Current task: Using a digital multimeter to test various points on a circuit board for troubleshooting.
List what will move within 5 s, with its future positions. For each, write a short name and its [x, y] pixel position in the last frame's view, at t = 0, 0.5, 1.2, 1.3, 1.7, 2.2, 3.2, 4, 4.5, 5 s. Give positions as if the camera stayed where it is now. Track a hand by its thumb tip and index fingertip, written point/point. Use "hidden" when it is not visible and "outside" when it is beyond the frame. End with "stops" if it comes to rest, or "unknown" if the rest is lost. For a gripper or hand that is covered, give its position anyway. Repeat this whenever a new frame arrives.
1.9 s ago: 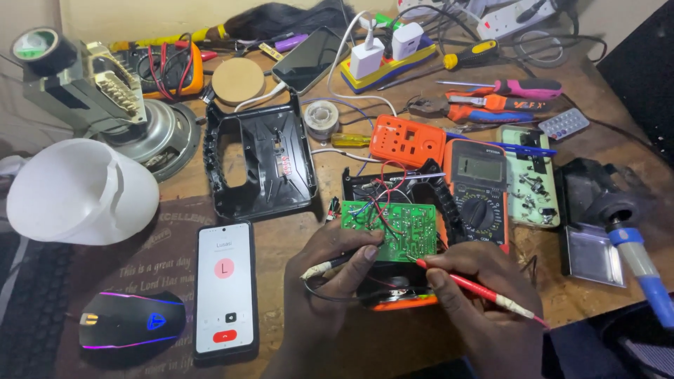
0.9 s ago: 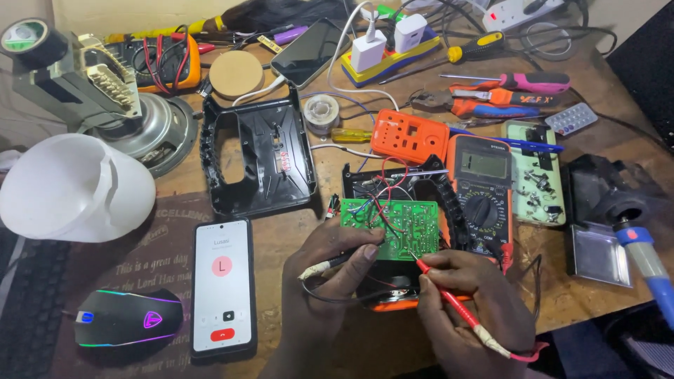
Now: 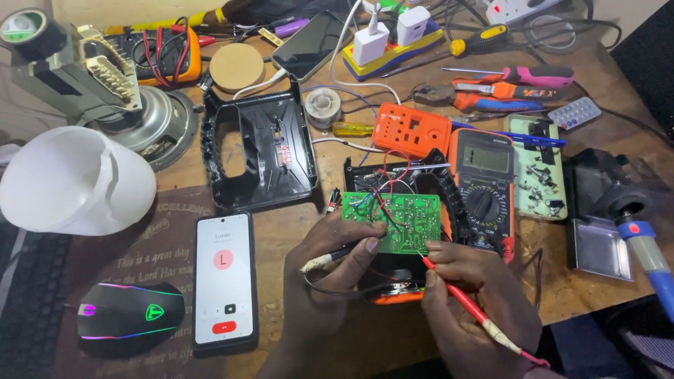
red multimeter probe: [465, 302] [476, 297] [479, 291] [483, 289] [496, 278] [521, 245] [499, 230] [486, 236] stops
right hand: [434, 271]/[437, 273] [442, 264]/[446, 273] [440, 265]/[445, 270] [442, 263]/[442, 269] [450, 262]/[453, 264] [493, 238]/[461, 210] [450, 253]/[469, 196] [436, 255]/[447, 204] [436, 256]/[444, 207] [435, 255]/[445, 210]

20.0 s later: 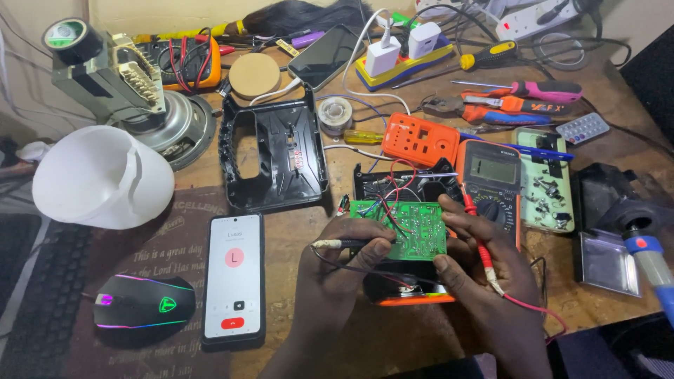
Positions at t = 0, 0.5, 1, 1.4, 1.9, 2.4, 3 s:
red multimeter probe: [481, 243] [480, 244] [511, 350] [465, 295] [478, 321] [522, 302] [472, 248]
black multimeter probe: [351, 244] [348, 244] [347, 251] [344, 250] [364, 245] [362, 234] [341, 256]
green circuit board: [398, 230] [397, 229] [399, 235] [392, 233] [412, 234] [417, 227] [395, 233]
left hand: [384, 242]/[388, 239] [382, 242]/[387, 237] [383, 249]/[389, 245] [380, 250]/[384, 245] [397, 246]/[399, 242] [391, 228]/[403, 226] [374, 251]/[384, 242]
right hand: [437, 261]/[443, 223] [436, 258]/[442, 221] [483, 331]/[446, 291] [434, 275]/[426, 265] [471, 318]/[445, 285] [495, 289]/[481, 262] [422, 259]/[444, 197]

